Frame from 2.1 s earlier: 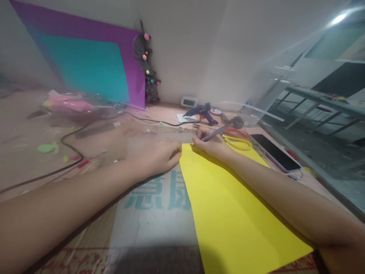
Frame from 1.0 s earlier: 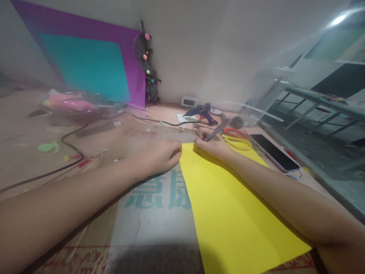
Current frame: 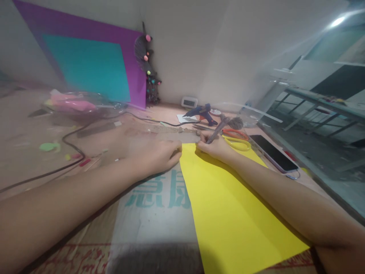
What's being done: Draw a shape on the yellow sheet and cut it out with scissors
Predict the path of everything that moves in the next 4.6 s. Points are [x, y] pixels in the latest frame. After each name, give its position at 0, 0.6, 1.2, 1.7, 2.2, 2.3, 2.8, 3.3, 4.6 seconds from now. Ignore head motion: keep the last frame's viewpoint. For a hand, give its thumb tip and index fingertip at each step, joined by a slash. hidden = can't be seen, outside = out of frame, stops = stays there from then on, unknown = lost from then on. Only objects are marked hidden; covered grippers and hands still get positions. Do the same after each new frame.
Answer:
gray-lilac pen: [217, 132] [222, 130] [229, 129] [213, 146] [222, 147] [224, 148] [219, 154] [214, 154] [231, 134]
small dark eraser: [198, 133] [198, 133] [198, 133] [201, 140] [204, 147] [205, 148] [200, 152] [198, 148] [201, 137]
left hand: [179, 153]/[178, 154] [179, 153]/[179, 155] [176, 151]/[179, 150] [183, 159]/[187, 144] [183, 161]/[189, 148] [183, 161]/[190, 147] [184, 161]/[189, 151] [184, 161]/[189, 152] [182, 160]/[186, 144]
right hand: [200, 145]/[207, 144] [199, 139]/[209, 142] [212, 120]/[204, 122] [204, 136]/[195, 132] unknown

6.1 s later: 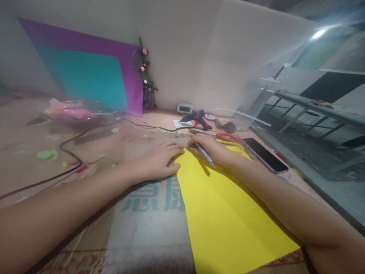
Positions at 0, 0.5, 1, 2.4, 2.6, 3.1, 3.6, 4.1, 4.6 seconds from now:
gray-lilac pen: [205, 155] [207, 146] [215, 136] [210, 141] [209, 141] [208, 141] [208, 141] [210, 139] [211, 138]
small dark eraser: [188, 147] [193, 144] [200, 137] hidden hidden hidden hidden hidden hidden
left hand: [179, 165]/[184, 153] [179, 165]/[184, 153] [208, 193]/[210, 170] [178, 162]/[179, 154] stops
right hand: [194, 149]/[190, 148] [194, 143]/[194, 141] [204, 128]/[203, 133] [188, 143]/[198, 145] [187, 144]/[197, 145] [188, 143]/[197, 145] [187, 143]/[197, 145] [193, 144]/[200, 145] [192, 144]/[200, 145]

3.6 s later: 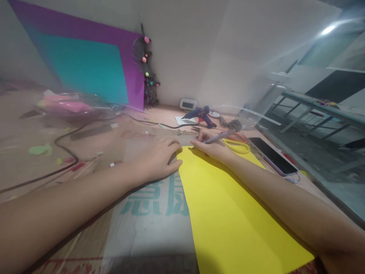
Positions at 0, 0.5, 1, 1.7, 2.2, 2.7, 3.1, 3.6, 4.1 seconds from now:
gray-lilac pen: [213, 139] [216, 137] [216, 136] [224, 133] [220, 137] [220, 137] [219, 137] [239, 126] [229, 147]
right hand: [191, 141]/[201, 143] [197, 142]/[205, 143] [196, 142]/[205, 143] [198, 139]/[207, 142] [197, 141]/[206, 145] [198, 145]/[207, 146] [200, 148]/[209, 149] [205, 129]/[213, 137] [204, 150]/[213, 152]

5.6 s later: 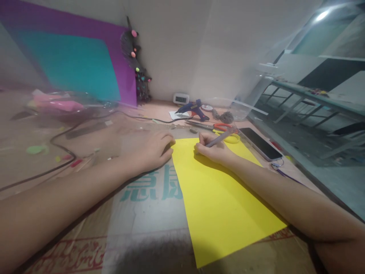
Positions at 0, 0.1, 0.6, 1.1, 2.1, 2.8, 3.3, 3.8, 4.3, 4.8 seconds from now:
gray-lilac pen: [219, 139] [218, 140] [219, 142] [213, 145] [202, 137] stops
left hand: [172, 149]/[174, 145] [172, 150]/[174, 146] [172, 149]/[174, 145] [183, 154]/[180, 149] [182, 154]/[183, 155] [181, 153]/[182, 154] [178, 149]/[181, 148] [182, 157]/[184, 149] stops
right hand: [197, 146]/[206, 146] [197, 147]/[206, 147] [193, 149]/[203, 150] [184, 151]/[190, 149] [227, 107]/[222, 129] [228, 110]/[225, 128] [229, 105]/[224, 127] [229, 106]/[224, 127] [229, 109]/[226, 129] [228, 113]/[227, 129]

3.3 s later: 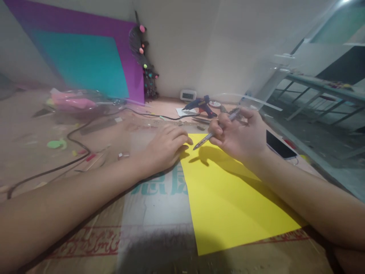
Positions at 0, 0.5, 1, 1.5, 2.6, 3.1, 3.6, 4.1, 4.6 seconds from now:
gray-lilac pen: [213, 132] [212, 133] [212, 134] [212, 134] [212, 134] [213, 133] [233, 146] [275, 139] [219, 157]
left hand: [187, 146]/[189, 145] [190, 154]/[192, 146] [189, 152]/[192, 148] [189, 152]/[192, 147] [188, 151]/[192, 147] [185, 146]/[190, 141] [187, 153]/[185, 143] [187, 154]/[185, 142] [184, 151]/[179, 138]
right hand: [241, 100]/[236, 123] [242, 101]/[235, 124] [242, 104]/[238, 126] [241, 108]/[238, 126] [242, 107]/[238, 126] [242, 102]/[237, 124] [234, 123]/[206, 143] [223, 138]/[211, 140] [189, 162]/[200, 161]

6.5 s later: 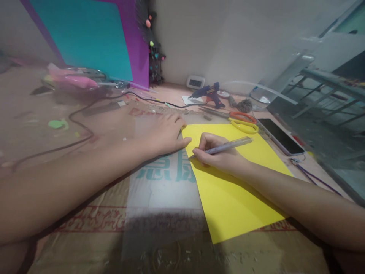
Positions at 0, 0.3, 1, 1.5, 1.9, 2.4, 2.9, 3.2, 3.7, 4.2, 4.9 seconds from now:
gray-lilac pen: [222, 148] [225, 145] [227, 146] [228, 145] [230, 145] [233, 142] [233, 142] [260, 120] [229, 119] [231, 130] [233, 149]
small dark eraser: [207, 117] [207, 117] [207, 117] [207, 117] [207, 117] [207, 117] [207, 117] [207, 117] [207, 117] [207, 127] [206, 143]
left hand: [189, 139]/[185, 126] [190, 139]/[185, 126] [189, 139]/[185, 127] [189, 139]/[185, 127] [189, 138]/[185, 127] [189, 138]/[185, 127] [189, 138]/[185, 127] [189, 138]/[185, 128] [185, 133]/[185, 128] [187, 135]/[192, 128] [186, 135]/[192, 128]
right hand: [191, 152]/[202, 153] [193, 152]/[204, 152] [197, 152]/[208, 153] [195, 152]/[207, 153] [199, 152]/[210, 153] [203, 148]/[214, 150] [201, 150]/[213, 151] [218, 121]/[223, 127] [217, 119]/[214, 113] unknown

